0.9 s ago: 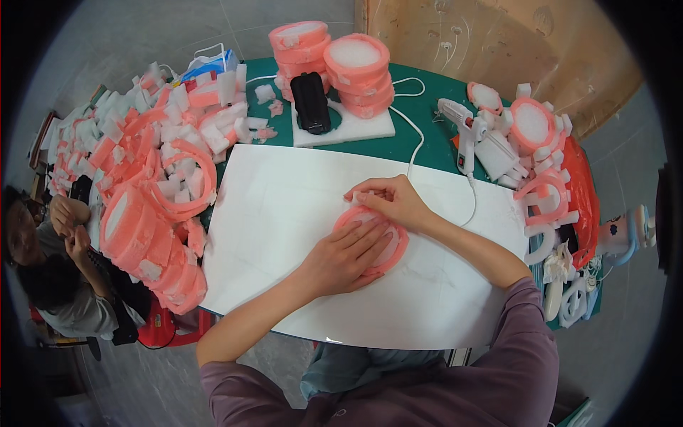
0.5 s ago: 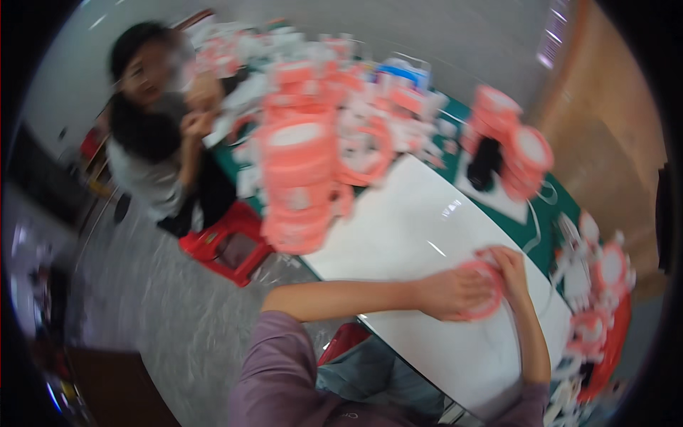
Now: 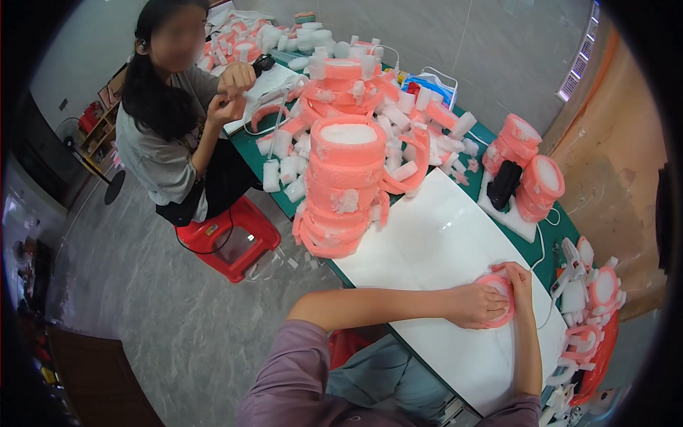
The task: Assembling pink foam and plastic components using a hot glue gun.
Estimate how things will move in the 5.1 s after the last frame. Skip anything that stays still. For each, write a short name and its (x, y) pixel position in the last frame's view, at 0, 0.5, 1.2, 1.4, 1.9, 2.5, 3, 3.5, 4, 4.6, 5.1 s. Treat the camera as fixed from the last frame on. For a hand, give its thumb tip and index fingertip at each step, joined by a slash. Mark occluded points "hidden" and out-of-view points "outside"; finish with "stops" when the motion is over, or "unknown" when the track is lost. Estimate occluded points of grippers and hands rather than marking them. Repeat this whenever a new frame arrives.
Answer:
pink foam ring with white center: (494, 300) (493, 301) (489, 301) (489, 301) (486, 287) (484, 287) (475, 284) (483, 273) (503, 228) (504, 245) (508, 246)
white hot glue gun: (571, 267) (571, 267) (571, 267) (571, 267) (571, 267) (571, 267) (571, 267) (565, 263) (584, 283) (530, 319) (529, 318)
small white foam block: hidden hidden (551, 311) (499, 333) (489, 322) (486, 319) (557, 309) hidden hidden hidden hidden
left hand: (485, 326)/(503, 311) (482, 324)/(500, 310) (504, 243)/(511, 228) (486, 272)/(500, 242) (477, 283)/(483, 252) (477, 280)/(480, 254) (466, 272)/(452, 240) (478, 268)/(466, 251) (487, 217)/(485, 221) (488, 226)/(488, 238) (493, 228)/(491, 242)
right hand: (508, 265)/(497, 270) (508, 262)/(493, 271) (547, 310)/(544, 313) (493, 330)/(501, 330) (478, 325)/(491, 320) (477, 319)/(489, 316) (549, 300)/(557, 298) (552, 269)/(555, 272) (560, 288)/(563, 278) (522, 321)/(532, 312) (526, 322)/(536, 314)

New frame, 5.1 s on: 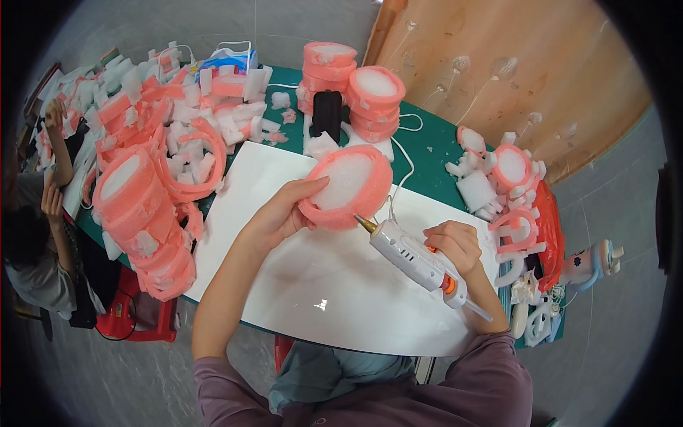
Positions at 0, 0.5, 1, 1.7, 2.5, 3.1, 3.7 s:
pink foam ring with white center: (346, 187) (343, 183) (338, 178) (334, 174) (286, 135) (324, 159) (336, 168)
white hot glue gun: (414, 257) (413, 254) (409, 253) (401, 254) (469, 160) (461, 166) (435, 180)
left hand: (320, 174)/(330, 190) (316, 169)/(326, 184) (312, 165)/(322, 179) (306, 164)/(317, 178) (263, 144)/(275, 140) (306, 157)/(312, 161) (325, 166)/(326, 169)
right hand: (424, 252)/(431, 240) (426, 250)/(433, 239) (423, 243)/(430, 233) (420, 237)/(429, 227) (457, 176)/(459, 176) (453, 182)/(459, 181) (366, 254)/(370, 243)

